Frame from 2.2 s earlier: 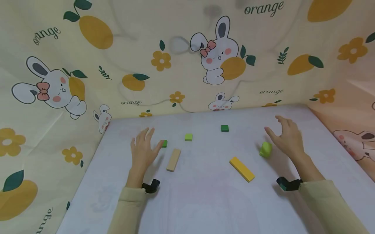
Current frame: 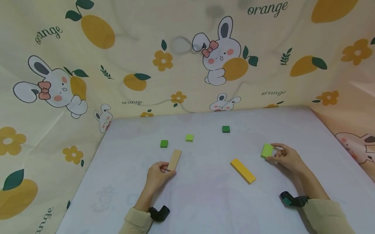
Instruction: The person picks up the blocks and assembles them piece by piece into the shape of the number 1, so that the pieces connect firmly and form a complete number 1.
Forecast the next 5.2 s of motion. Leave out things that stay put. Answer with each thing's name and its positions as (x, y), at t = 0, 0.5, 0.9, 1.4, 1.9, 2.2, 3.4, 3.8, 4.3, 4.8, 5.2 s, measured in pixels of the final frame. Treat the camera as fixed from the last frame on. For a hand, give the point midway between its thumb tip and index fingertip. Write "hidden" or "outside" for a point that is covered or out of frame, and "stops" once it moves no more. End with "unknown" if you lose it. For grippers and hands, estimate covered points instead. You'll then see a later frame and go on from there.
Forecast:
long natural wood block: (175, 160) (174, 160) (175, 160) (182, 161) (188, 164) (193, 167) (205, 179) (209, 185) (213, 193) (213, 197) (213, 197)
left hand: (175, 169) (176, 168) (174, 168) (180, 168) (184, 171) (189, 173) (200, 183) (204, 188) (207, 195) (208, 198) (207, 199)

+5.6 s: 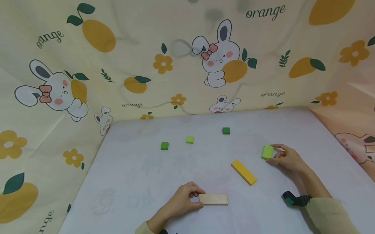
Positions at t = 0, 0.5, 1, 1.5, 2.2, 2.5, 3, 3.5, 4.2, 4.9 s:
light green rectangular block: (268, 152) (267, 152) (264, 153) (259, 155) (248, 159) (242, 162) (234, 167) (225, 173) (216, 179) (213, 182)
right hand: (272, 153) (272, 153) (268, 154) (263, 156) (253, 160) (247, 163) (238, 168) (230, 174) (220, 180) (217, 183)

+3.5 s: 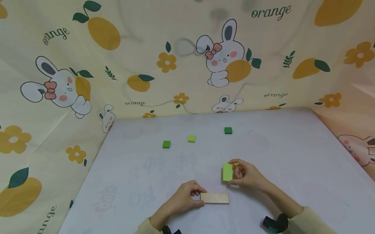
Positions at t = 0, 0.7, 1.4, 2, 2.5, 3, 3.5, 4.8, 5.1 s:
light green rectangular block: (227, 172) (217, 178) (215, 181) stops
long yellow block: (236, 165) (236, 165) (236, 165) (236, 165) (236, 165) (236, 165) (236, 165) (253, 169) (252, 166)
right hand: (232, 173) (222, 179) (219, 182) (219, 184) (218, 182) (229, 176) (243, 171) (250, 171) (249, 168)

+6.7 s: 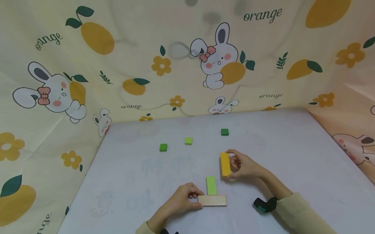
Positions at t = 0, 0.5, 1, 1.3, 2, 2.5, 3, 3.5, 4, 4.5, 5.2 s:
long yellow block: (225, 164) (219, 164) (213, 164) (211, 163) (210, 164) stops
right hand: (229, 165) (222, 164) (217, 164) (215, 163) (213, 164) (212, 163) (212, 163) (218, 152) (227, 136) (230, 130) (230, 132)

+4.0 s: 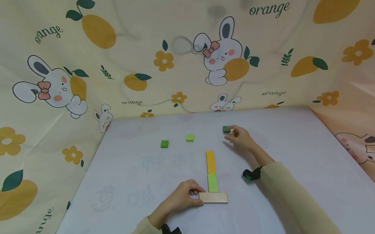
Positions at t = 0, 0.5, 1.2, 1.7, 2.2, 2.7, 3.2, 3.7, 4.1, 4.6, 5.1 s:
small dark green square block: (226, 129) (226, 129) (227, 129) (225, 132) (224, 135) (222, 137) (218, 141) (215, 143) (213, 145) stops
right hand: (229, 134) (232, 128) (232, 129) (231, 132) (229, 136) (227, 138) (223, 142) (219, 143) (218, 145) stops

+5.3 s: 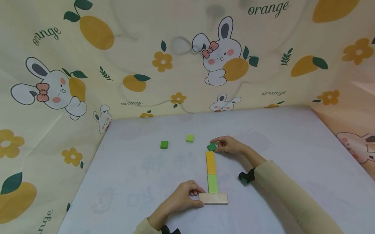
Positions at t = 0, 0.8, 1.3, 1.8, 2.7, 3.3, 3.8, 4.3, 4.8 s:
small light green square block: (190, 138) (190, 138) (190, 138) (190, 138) (190, 138) (190, 138) (190, 139) (195, 142) (200, 145)
left hand: (208, 199) (208, 195) (202, 177) (196, 157) (192, 138) (192, 139) (193, 140) (198, 143) (202, 146)
right hand: (217, 147) (222, 157) (223, 179) (221, 191) (221, 193) (221, 193) (221, 193) (217, 193) (217, 193)

